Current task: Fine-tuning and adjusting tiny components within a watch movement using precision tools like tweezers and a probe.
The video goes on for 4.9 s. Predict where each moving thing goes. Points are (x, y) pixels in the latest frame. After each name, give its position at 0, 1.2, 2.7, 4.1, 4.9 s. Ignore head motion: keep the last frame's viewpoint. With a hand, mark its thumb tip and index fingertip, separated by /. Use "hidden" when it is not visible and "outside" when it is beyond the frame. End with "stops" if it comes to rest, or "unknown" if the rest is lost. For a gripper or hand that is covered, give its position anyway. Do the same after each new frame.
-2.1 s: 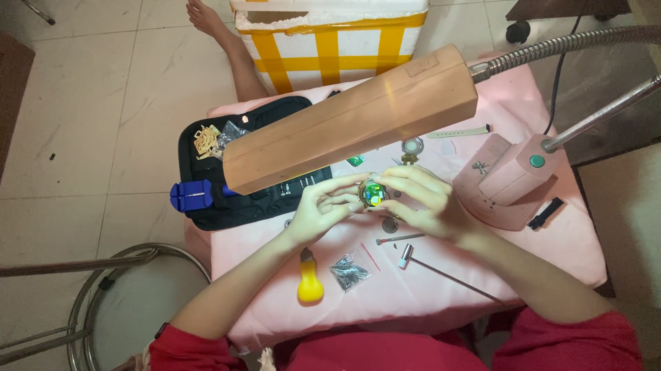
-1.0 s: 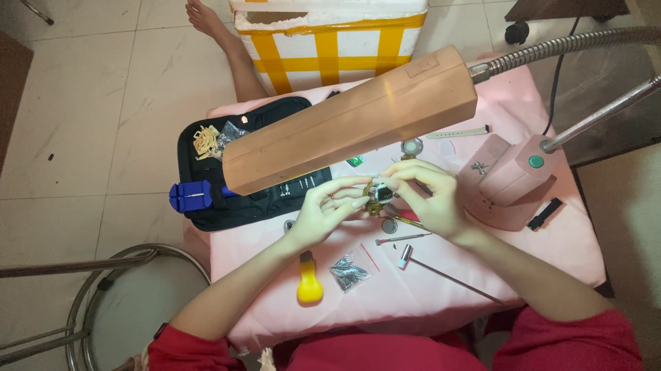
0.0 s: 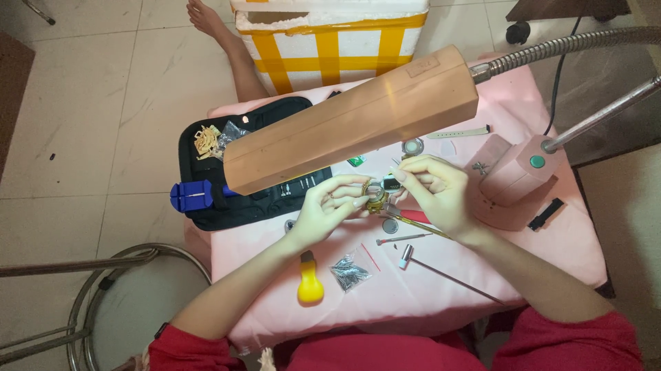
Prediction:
round green digital watch movement: (391, 183) (370, 206) (380, 192) hidden (370, 203)
left hand: (359, 199)/(366, 176) (363, 204)/(368, 177) (357, 199)/(367, 179) (362, 199)/(353, 176) (377, 212)/(375, 183)
right hand: (400, 169)/(397, 174) (376, 215)/(372, 197) (386, 187)/(383, 180) (386, 191)/(364, 184) (400, 194)/(377, 182)

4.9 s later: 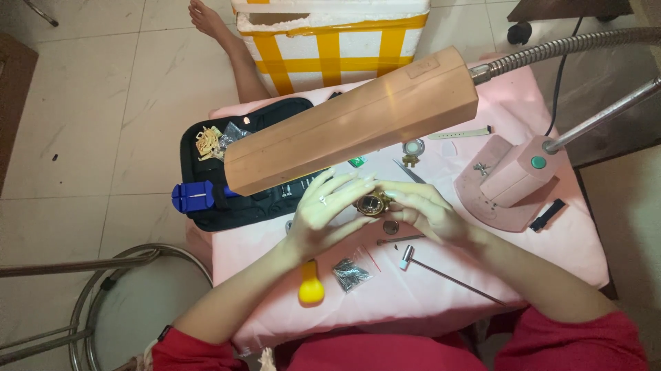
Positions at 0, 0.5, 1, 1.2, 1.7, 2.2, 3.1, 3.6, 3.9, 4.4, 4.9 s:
gold watch case: (372, 203) (374, 206) (371, 208) (372, 212) (378, 218) (376, 210) (372, 205) (369, 188) (371, 195) (372, 199) (368, 199)
round green digital watch movement: (371, 204) (371, 207) (382, 192) (384, 195) (379, 202) (374, 210) (370, 205) (373, 194) (371, 198) stops
left hand: (377, 213)/(375, 183) (377, 213)/(373, 187) (376, 212)/(369, 190) (378, 215)/(370, 191) (383, 222)/(379, 199) (380, 215)/(375, 192) (374, 213)/(367, 188) (367, 199)/(375, 183) (359, 190)/(387, 199) (357, 197)/(381, 206) (355, 195)/(376, 210)
right hand: (400, 194)/(378, 182) (398, 194)/(375, 183) (392, 186)/(378, 171) (390, 188)/(383, 186) (387, 195)/(385, 194) (393, 183)/(377, 182) (390, 200)/(378, 173) (392, 199)/(380, 176) (387, 198)/(378, 179) (373, 211)/(373, 192) (374, 208)/(371, 193)

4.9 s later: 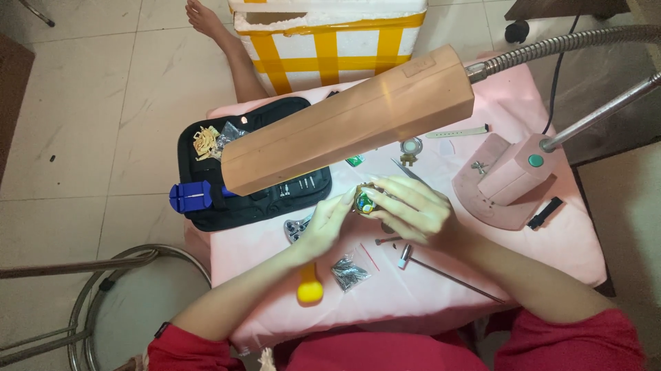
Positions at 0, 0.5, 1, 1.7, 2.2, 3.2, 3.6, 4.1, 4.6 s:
gold watch case: (366, 199) (368, 197) (353, 188) (350, 184) (347, 188) (355, 199) (362, 202) stops
round green digital watch movement: (366, 201) (368, 203) (395, 169) (404, 178) stops
steel tweezers: (408, 172) (408, 172) (408, 172) (408, 172) (428, 177) (420, 202) (409, 219) stops
left hand: (353, 195)/(373, 209) (352, 192)/(373, 213) (336, 178)/(366, 181) (334, 176)/(357, 175) (333, 178)/(352, 169) (341, 185)/(368, 180) (347, 191)/(376, 187) (350, 196)/(373, 183) (345, 192)/(370, 188)
right hand: (371, 208)/(368, 192) (373, 202)/(374, 196) (396, 172)/(405, 167) (412, 169)/(414, 153) (431, 182)/(422, 165) (398, 203)/(398, 197) (385, 214)/(386, 211) (385, 219)/(380, 219) (385, 217)/(384, 213)

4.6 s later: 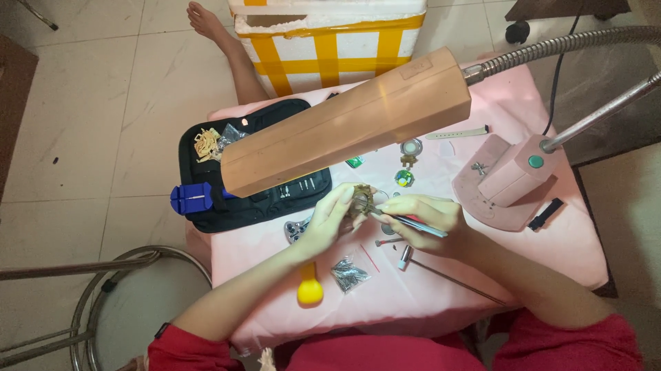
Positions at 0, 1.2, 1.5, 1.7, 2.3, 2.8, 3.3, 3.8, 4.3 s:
gold watch case: (362, 201) (366, 206) (364, 206) (365, 208) (363, 220) (364, 203) stops
steel tweezers: (410, 222) (408, 181) (413, 196) (414, 204) (403, 237) (405, 205) (404, 214) (407, 207) (405, 214)
left hand: (345, 192)/(370, 188) (353, 193)/(373, 194) (351, 191)/(372, 193) (355, 195)/(372, 198) (360, 205)/(368, 220) (354, 191)/(373, 189) (350, 189)/(370, 186) stops
right hand: (385, 217)/(384, 213) (395, 180)/(393, 190) (391, 197)/(389, 206) (390, 204)/(390, 212) (382, 233)/(375, 233) (388, 209)/(381, 204) (390, 214)/(375, 207) (389, 210)/(379, 202) (391, 212)/(379, 208)

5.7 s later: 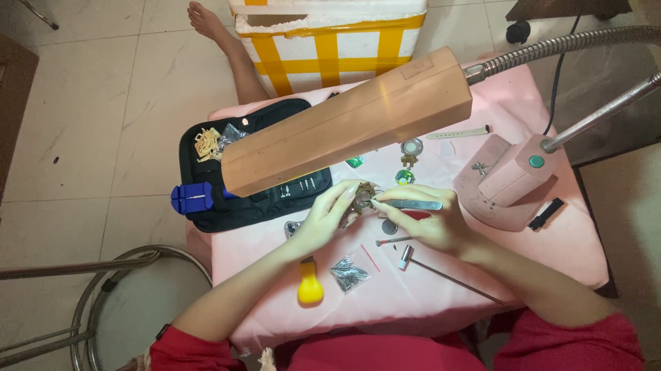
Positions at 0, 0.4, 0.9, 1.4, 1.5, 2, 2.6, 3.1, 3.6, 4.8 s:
gold watch case: (364, 197) (363, 197) (363, 199) (362, 201) (362, 201) (358, 196) (345, 185) (336, 180) (341, 183) (347, 189)
steel tweezers: (406, 204) (410, 206) (411, 205) (408, 204) (407, 204) (425, 192) (433, 181) (430, 157) (428, 144) hidden
left hand: (350, 183)/(371, 179) (349, 185)/(369, 181) (350, 186)/(371, 182) (351, 187)/(371, 184) (352, 186)/(371, 182) (343, 182)/(359, 175) (331, 174)/(346, 172) (321, 171)/(334, 172) (326, 172)/(340, 173) (332, 179)/(350, 173)
right hand: (384, 206)/(381, 203) (385, 207)/(384, 204) (385, 209)/(383, 206) (381, 209)/(380, 206) (382, 209)/(380, 205) (401, 193)/(399, 186) (410, 174)/(410, 170) (426, 160)/(414, 146) (423, 169)/(424, 160) (411, 171)/(394, 162)

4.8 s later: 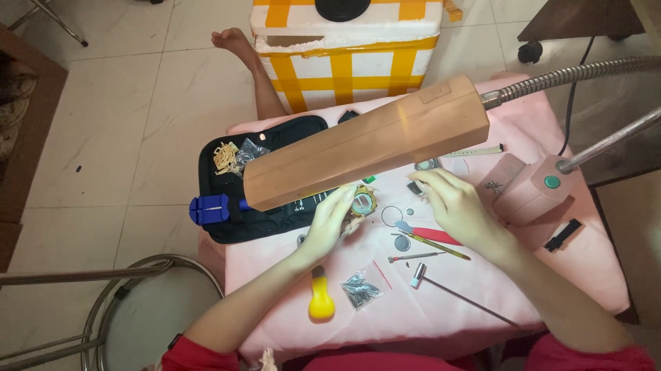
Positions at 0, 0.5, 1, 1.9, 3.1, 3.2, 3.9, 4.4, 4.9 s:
gold watch case: (362, 202) (370, 209) stops
round green digital watch movement: (415, 188) (406, 194) (403, 201) (400, 204) stops
left hand: (347, 192)/(365, 186) (355, 199)/(374, 193) stops
right hand: (426, 185)/(409, 176) (420, 190)/(405, 177) (408, 204)/(400, 187) (406, 209)/(402, 193) stops

